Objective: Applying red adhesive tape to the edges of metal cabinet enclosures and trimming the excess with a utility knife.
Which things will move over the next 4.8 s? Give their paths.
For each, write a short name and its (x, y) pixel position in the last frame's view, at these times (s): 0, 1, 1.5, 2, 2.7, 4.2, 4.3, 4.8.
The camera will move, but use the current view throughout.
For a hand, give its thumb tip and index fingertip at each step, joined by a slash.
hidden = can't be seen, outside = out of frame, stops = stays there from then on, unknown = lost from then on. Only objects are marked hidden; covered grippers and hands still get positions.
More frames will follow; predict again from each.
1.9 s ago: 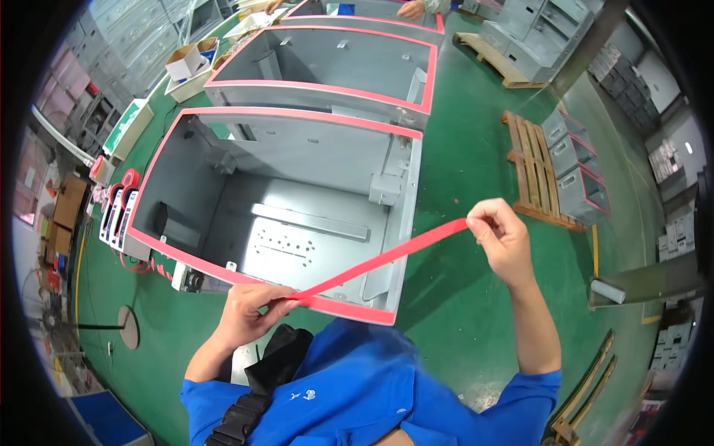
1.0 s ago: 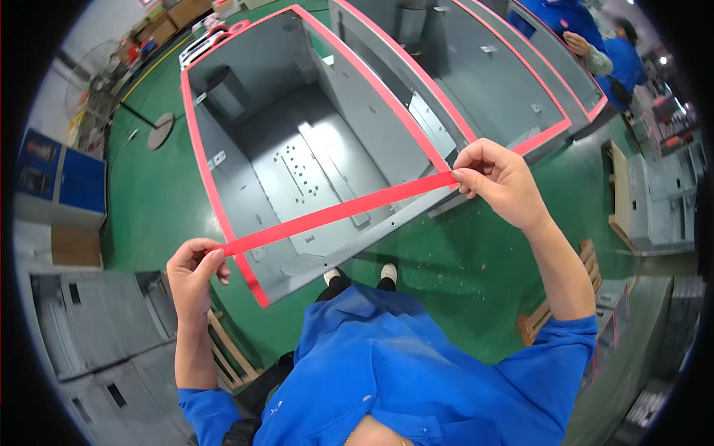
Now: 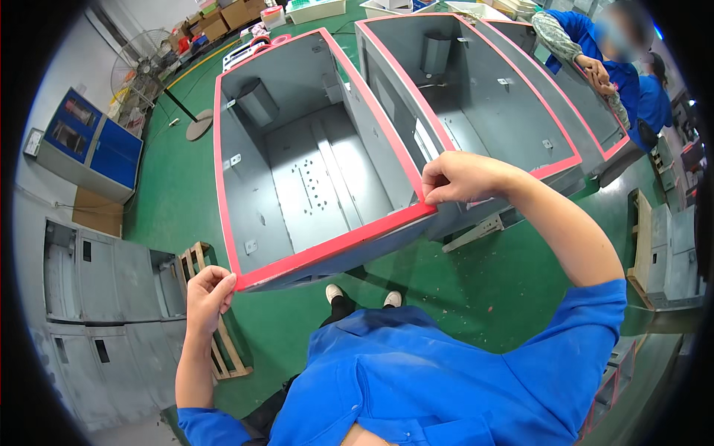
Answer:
red adhesive tape strip: (337, 244) (340, 244) (339, 246) (339, 249) (336, 250) (314, 257) (328, 253) (333, 253)
left hand: (233, 276)/(230, 281) (233, 276)/(229, 280) (233, 277)/(230, 281) (234, 278)/(231, 282) (238, 281)/(235, 285) (251, 278)/(249, 281) stops
right hand: (433, 201)/(437, 200) (435, 206)/(435, 202) (435, 205)/(435, 201) (442, 195)/(442, 187) (453, 223)/(440, 206) unknown

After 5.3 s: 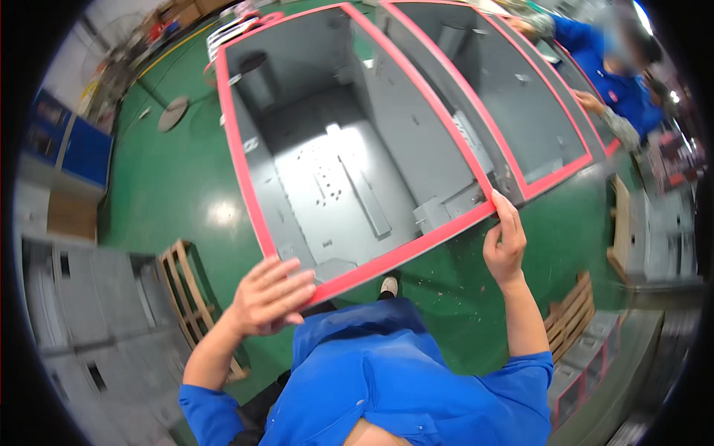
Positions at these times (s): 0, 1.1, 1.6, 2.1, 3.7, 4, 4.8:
left hand: (307, 318)/(309, 287) (286, 316)/(308, 310) (428, 207)/(440, 202) (466, 213)/(476, 211) (451, 226)/(466, 218) (450, 226)/(465, 217) (451, 222)/(461, 214)
right hand: (505, 221)/(498, 193) (508, 197)/(501, 196) (510, 194)/(498, 188) (505, 208)/(500, 193) (504, 202)/(494, 200) stops

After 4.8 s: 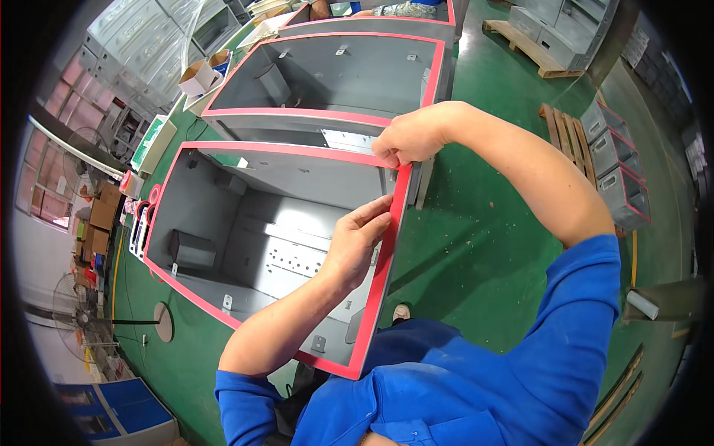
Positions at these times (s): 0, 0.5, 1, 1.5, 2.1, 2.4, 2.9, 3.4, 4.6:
red adhesive tape strip: (382, 272) (382, 272) (382, 272) (381, 273) (382, 272) (383, 273) (384, 273) (385, 271) (373, 299)
right hand: (409, 157)/(401, 162) (409, 158)/(401, 163) (407, 157)/(402, 163) (405, 159)/(400, 162) (409, 145)/(408, 143) (400, 158)/(400, 164) (400, 151)/(400, 162) (402, 148)/(403, 159) (384, 322)/(374, 282)

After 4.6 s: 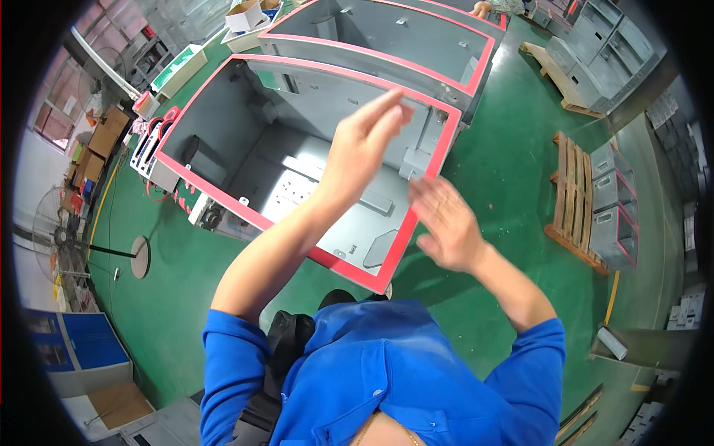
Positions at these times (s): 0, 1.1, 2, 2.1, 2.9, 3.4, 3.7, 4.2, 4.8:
red adhesive tape strip: (417, 205) (413, 198) (400, 192) (403, 186) (369, 168) stops
gray metal cabinet enclosure: (307, 165) (286, 159) (287, 148) (286, 151) (201, 131) (187, 139) (190, 136) stops
red utility knife: hidden (188, 177) (188, 177) (188, 177) (190, 175) (199, 177) (212, 174) (212, 163) (207, 159)
left hand: (399, 115)/(400, 95) (242, 254)/(234, 228) (168, 148)/(178, 138) (173, 152)/(188, 142) (198, 176)/(198, 176) (204, 181)/(213, 181) (218, 181)/(223, 180) (219, 170)/(222, 170) (213, 167)/(219, 165)
right hand: (416, 240)/(414, 197) (366, 304)/(401, 260) (478, 126)/(497, 115) (484, 129)/(505, 119) (191, 169)/(202, 175) (183, 177)/(205, 183) (185, 167)/(212, 164) (192, 164)/(211, 161) (194, 165)/(214, 164)

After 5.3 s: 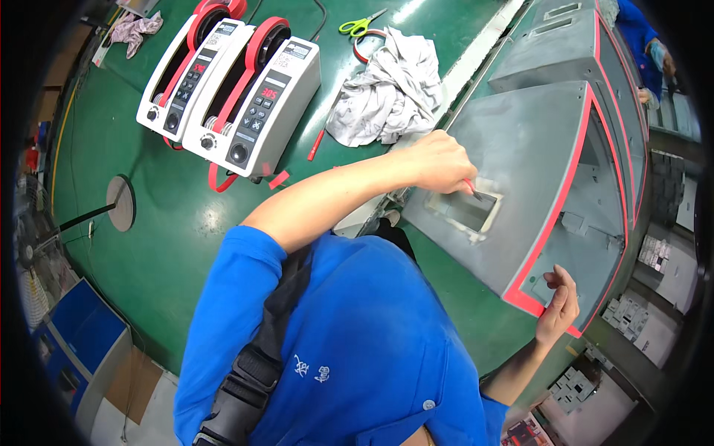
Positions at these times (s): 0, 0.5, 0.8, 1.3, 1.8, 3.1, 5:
red utility knife: (469, 186) (421, 187) (424, 196) (424, 206) (426, 207) (459, 226) (452, 240)
left hand: (467, 193)/(456, 178) (423, 195)/(424, 185) (425, 200)/(423, 194) (422, 207)/(418, 205) (423, 208)/(419, 205) (480, 218)/(458, 235) (475, 228)/(455, 238)
right hand: (564, 283)/(559, 267) (563, 291)/(556, 272) (563, 294)/(554, 276) (563, 296)/(554, 280) (562, 296)/(553, 281) (565, 289)/(556, 272) (559, 285)/(553, 271)

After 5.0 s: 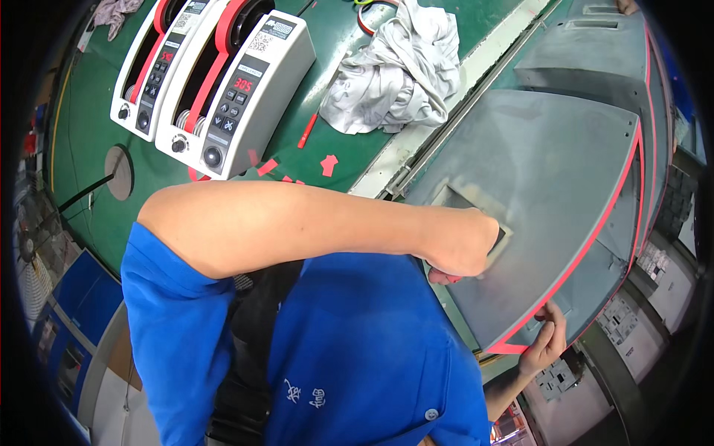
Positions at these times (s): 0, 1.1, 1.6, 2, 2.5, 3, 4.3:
red utility knife: (446, 275) (453, 272) (455, 264) (457, 266) (462, 263) (470, 258) (488, 227)
left hand: (474, 263)/(450, 272) (475, 262)/(452, 271) (472, 255)/(447, 265) (475, 259)/(450, 263) (470, 258)/(440, 260) (485, 243)/(478, 266) (469, 241)/(478, 227)

